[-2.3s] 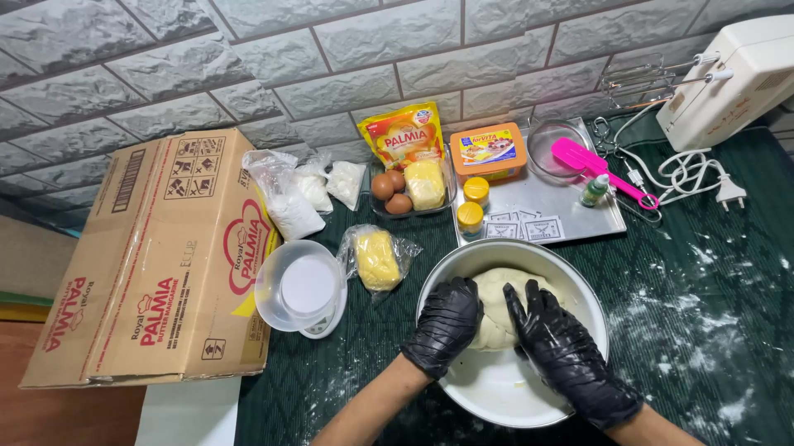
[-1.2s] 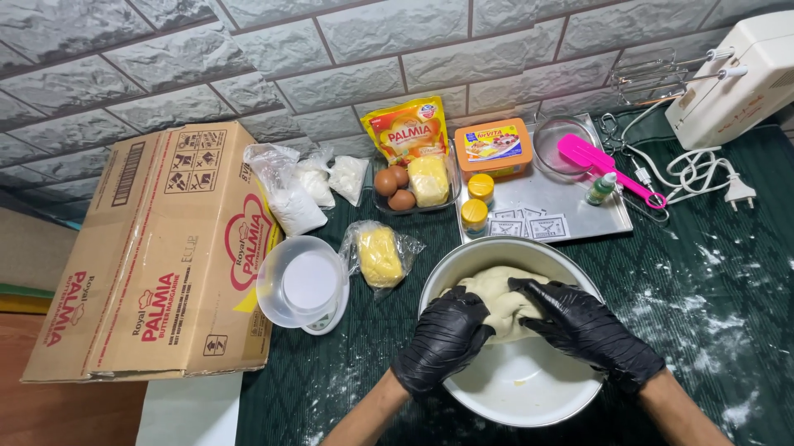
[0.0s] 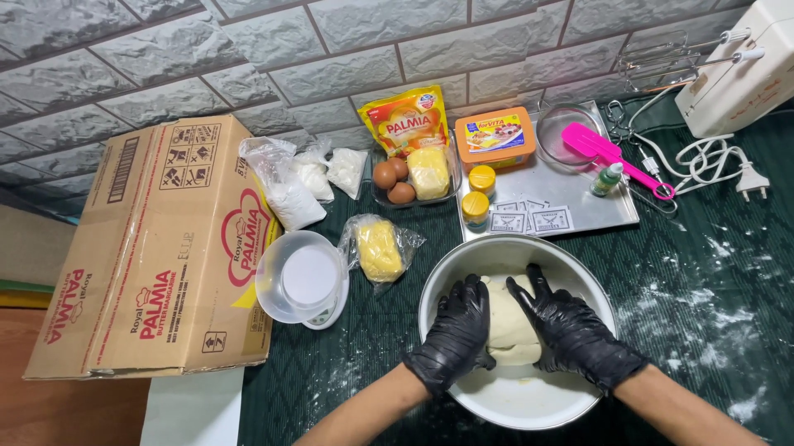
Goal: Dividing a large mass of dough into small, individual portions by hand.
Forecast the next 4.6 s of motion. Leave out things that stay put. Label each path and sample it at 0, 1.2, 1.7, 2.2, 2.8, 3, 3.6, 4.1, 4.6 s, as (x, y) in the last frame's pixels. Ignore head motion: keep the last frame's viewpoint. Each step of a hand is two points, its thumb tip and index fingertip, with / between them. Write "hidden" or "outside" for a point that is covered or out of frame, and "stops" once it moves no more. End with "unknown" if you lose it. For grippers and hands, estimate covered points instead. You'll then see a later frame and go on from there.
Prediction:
left hand: (499, 364)/(482, 284) (495, 344)/(487, 288) (506, 326)/(493, 302) (498, 292)/(499, 275) (501, 292)/(498, 280) (497, 280)/(499, 279) (501, 297)/(502, 268) (502, 298)/(495, 275) (480, 359)/(495, 280)
right hand: (543, 367)/(510, 283) (537, 357)/(522, 291) (522, 346)/(518, 331) (528, 376)/(533, 359) (528, 385)/(531, 357) (526, 380)/(533, 356) (524, 369)/(520, 342) (512, 361)/(524, 344) (514, 360)/(517, 273)

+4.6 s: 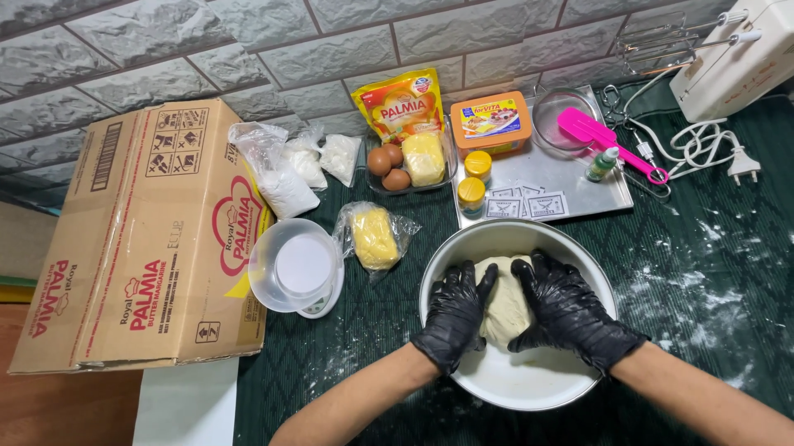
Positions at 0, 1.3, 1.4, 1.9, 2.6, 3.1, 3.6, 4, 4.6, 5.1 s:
large mass of dough: (504, 301) (506, 294) (505, 296) (508, 301) (509, 298) (510, 303) (518, 321) (515, 307) (514, 301) (513, 293)
left hand: (477, 345)/(492, 267) (486, 320)/(494, 261) (499, 332)/(498, 254) (511, 291)/(495, 272) (453, 300)/(469, 275) (494, 330)/(477, 280) (497, 295)/(472, 281) (492, 310)/(482, 273) (476, 326)/(484, 276) (488, 321)/(483, 282)
right hand: (510, 346)/(513, 260) (503, 334)/(508, 257) (501, 343)/(500, 254) (505, 302)/(509, 270) (555, 295)/(522, 258) (523, 323)/(526, 273) (515, 269)/(518, 248) (529, 307)/(533, 252) (517, 299)/(537, 240) (525, 295)/(534, 246)

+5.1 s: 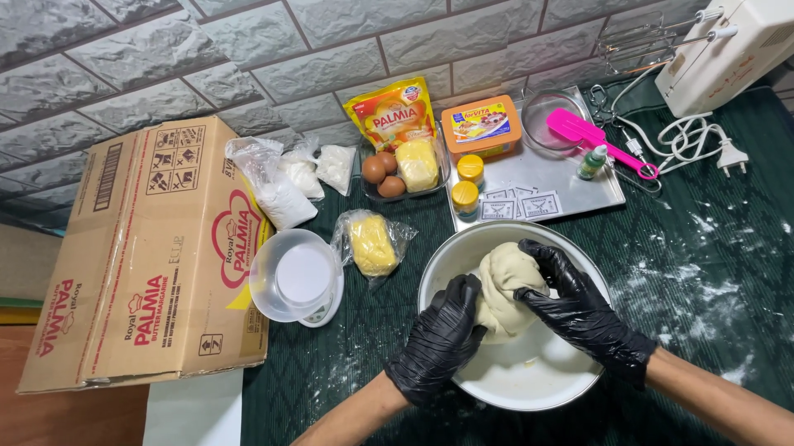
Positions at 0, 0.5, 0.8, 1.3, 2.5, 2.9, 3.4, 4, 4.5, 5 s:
large mass of dough: (506, 292) (493, 272) (491, 272) (487, 270) (490, 265) (491, 264) (495, 256) (489, 255) (493, 256) (498, 258)
large white mixing bowl: (514, 315) (514, 315) (514, 315) (514, 315) (508, 305) (507, 304) (512, 289) stops
left hand: (483, 321)/(475, 282) (468, 297)/(472, 266) (471, 301)/(466, 261) (465, 305)/(470, 275) (488, 299)/(474, 239) (498, 294)/(472, 234) (490, 257)/(478, 229) (481, 258)/(474, 232) (509, 267)/(503, 230) (508, 249)/(507, 231)
right hand: (518, 293)/(525, 246) (494, 331)/(495, 258) (501, 307)/(478, 265) (493, 283)/(465, 256) (498, 277)/(494, 236) (487, 274)/(483, 235) (493, 263)/(491, 226) (500, 265)/(502, 230) (493, 257)/(502, 232) (522, 246)/(515, 237)

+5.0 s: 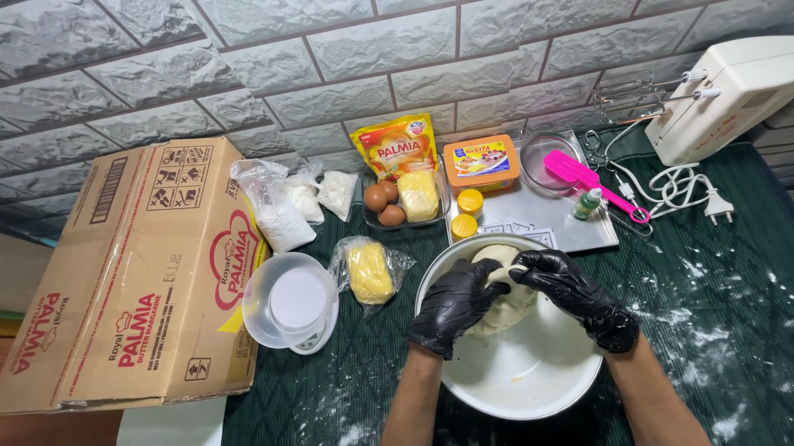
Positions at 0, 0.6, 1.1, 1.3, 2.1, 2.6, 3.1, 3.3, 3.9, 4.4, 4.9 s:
left hand: (510, 282)/(508, 264) (495, 277)/(504, 272) (511, 296)/(502, 271) (526, 300)/(509, 268) (518, 280)/(517, 272) (528, 277)/(521, 259) (522, 275)/(526, 268) (514, 285)/(520, 272) (519, 296)/(517, 279) (515, 286)/(505, 279) (506, 286)/(503, 274)
right hand: (524, 280)/(517, 271) (542, 266)/(529, 266) (514, 270)/(514, 264) (512, 255)/(514, 266) (517, 257)/(514, 266) (518, 268)/(520, 265) (523, 280)/(527, 274) (523, 288)/(530, 273) (518, 280)/(526, 268) (509, 286)/(513, 275) (508, 284)/(513, 276)

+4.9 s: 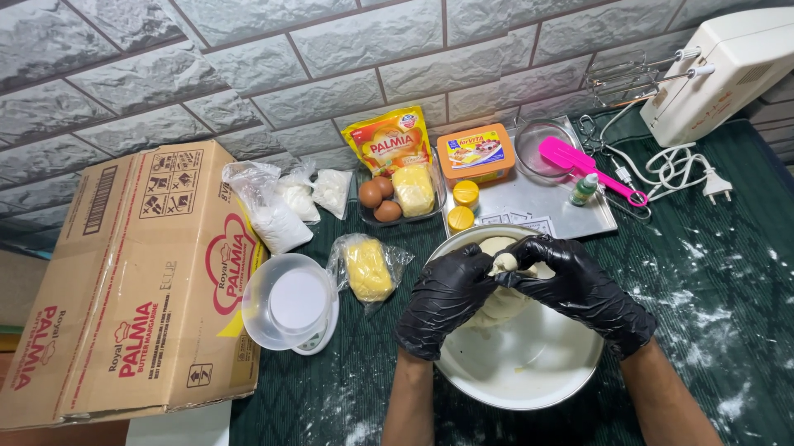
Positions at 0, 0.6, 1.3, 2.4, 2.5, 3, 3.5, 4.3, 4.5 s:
small piece of dough: (504, 263) (504, 263) (504, 264) (504, 263) (504, 270) (509, 275) (503, 274) (503, 284) (497, 289)
right hand: (503, 275)/(507, 267) (504, 278)/(513, 269) (505, 278)/(510, 269) (503, 277)/(510, 270) (514, 260)/(517, 272) (508, 287)/(510, 262) (505, 287)/(506, 263) (509, 297)/(511, 266) (507, 297)/(497, 277)

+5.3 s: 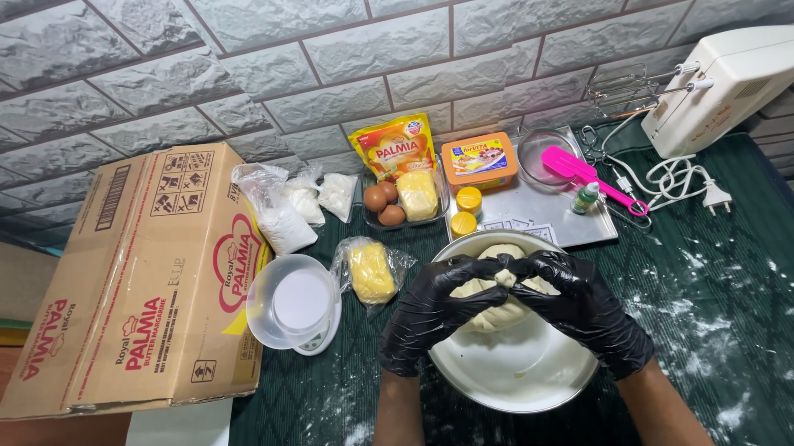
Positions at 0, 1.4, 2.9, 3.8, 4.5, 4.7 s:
left hand: (505, 290)/(502, 269) (494, 270)/(501, 264) (501, 276)/(505, 257) (488, 283)/(498, 264) (496, 278)/(502, 273) (494, 276)/(497, 272)
right hand: (503, 295)/(502, 263) (512, 275)/(502, 253) (516, 275)/(511, 251) (501, 297)/(492, 257) (504, 288)/(492, 257) (511, 285)/(500, 253)

